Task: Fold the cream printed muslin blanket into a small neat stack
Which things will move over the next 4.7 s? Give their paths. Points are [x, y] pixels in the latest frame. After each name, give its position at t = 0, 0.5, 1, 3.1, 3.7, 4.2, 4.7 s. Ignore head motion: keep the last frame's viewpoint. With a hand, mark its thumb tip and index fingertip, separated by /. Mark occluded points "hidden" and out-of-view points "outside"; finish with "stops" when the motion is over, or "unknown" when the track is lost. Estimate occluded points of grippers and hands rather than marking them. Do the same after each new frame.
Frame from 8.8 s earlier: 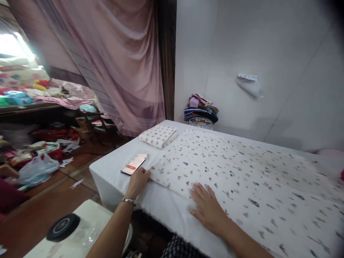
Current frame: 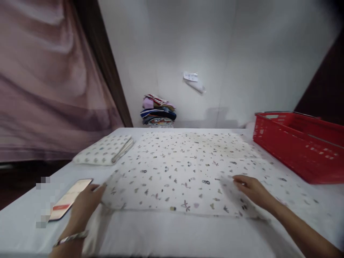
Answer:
cream printed muslin blanket: [191, 167] [190, 166] [183, 164] [237, 171] [240, 167] [240, 164] [239, 163]
left hand: [104, 186]/[102, 190] [102, 190]/[103, 188] [106, 181]/[107, 180] unknown
right hand: [235, 182]/[232, 180] [102, 209]/[110, 196] [109, 194]/[109, 195] [279, 178]/[282, 179] [298, 185]/[300, 186] [299, 161]/[303, 164] [321, 206]/[326, 214]

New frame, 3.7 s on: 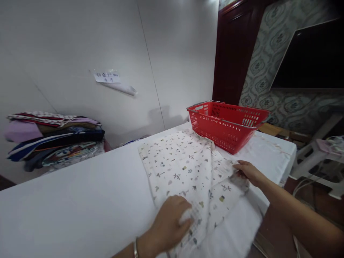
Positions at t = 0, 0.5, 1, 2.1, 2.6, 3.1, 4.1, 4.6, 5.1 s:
cream printed muslin blanket: [191, 176] [188, 176] [188, 174] [187, 177] [187, 177] [187, 182] outside [135, 186] [7, 87]
left hand: [190, 218]/[192, 208] [186, 245]/[186, 241] [164, 249]/[165, 250] outside outside outside unknown
right hand: [233, 166]/[234, 166] [227, 147]/[230, 148] [248, 175]/[252, 180] [248, 173]/[251, 174] [246, 174]/[251, 176] unknown

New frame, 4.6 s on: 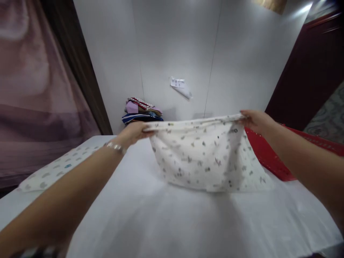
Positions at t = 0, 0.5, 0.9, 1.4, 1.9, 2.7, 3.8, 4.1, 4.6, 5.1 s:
cream printed muslin blanket: [204, 154] [177, 88] [167, 170] [173, 172] [171, 174] stops
left hand: [154, 122]/[155, 123] [111, 50]/[115, 52] [117, 221]/[123, 216] [110, 244]/[118, 230] [111, 247]/[117, 234] [156, 215]/[158, 212] [169, 218]/[171, 220] [172, 222]/[174, 217] [174, 218]/[175, 218] [179, 228]/[178, 222]
right hand: [243, 112]/[242, 112] [244, 69]/[242, 63] [216, 181]/[215, 180] [225, 192]/[223, 188] [224, 196]/[221, 195] [202, 210]/[195, 204] [199, 203]/[195, 203] [200, 205]/[195, 206] [198, 212]/[194, 207] [202, 212]/[198, 212]

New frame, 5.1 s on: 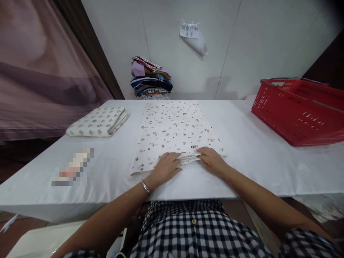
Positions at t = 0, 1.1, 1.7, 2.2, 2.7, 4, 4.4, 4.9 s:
cream printed muslin blanket: [174, 130] [173, 131] [172, 130] [171, 132] [171, 135] [172, 133] [175, 133] [174, 110]
left hand: [181, 167]/[180, 163] [184, 165]/[183, 167] [183, 165]/[183, 166] [179, 165]/[183, 167] [178, 167]/[182, 167] [173, 167]/[181, 164] [140, 170]/[150, 161] [138, 94]/[137, 94]
right hand: [201, 159]/[198, 160] [205, 161]/[202, 162] [205, 163]/[201, 162] [218, 148]/[216, 145] [219, 153]/[223, 147] [218, 149]/[231, 143] [219, 148]/[232, 142] [210, 92]/[222, 84]

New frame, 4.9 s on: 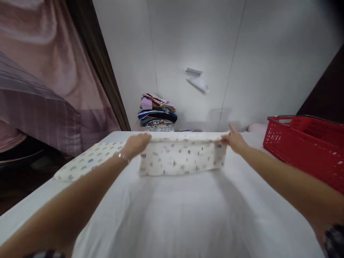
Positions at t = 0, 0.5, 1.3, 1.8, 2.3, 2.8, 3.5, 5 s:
cream printed muslin blanket: [183, 154] [199, 106] [200, 176] [197, 177] [196, 180] [200, 180] [199, 181] [197, 179]
left hand: [145, 139]/[143, 137] [134, 109]/[133, 101] [141, 216]/[150, 207] [138, 224]/[149, 211] [132, 227]/[137, 209] [157, 224]/[161, 217] [176, 230]/[178, 225] [191, 227]/[192, 227]
right hand: [222, 134]/[232, 125] [260, 96]/[285, 74] [252, 225]/[263, 206] [256, 231]/[261, 209] [225, 239]/[216, 229] [201, 229]/[198, 226] [201, 221]/[198, 221] [202, 220]/[197, 217]

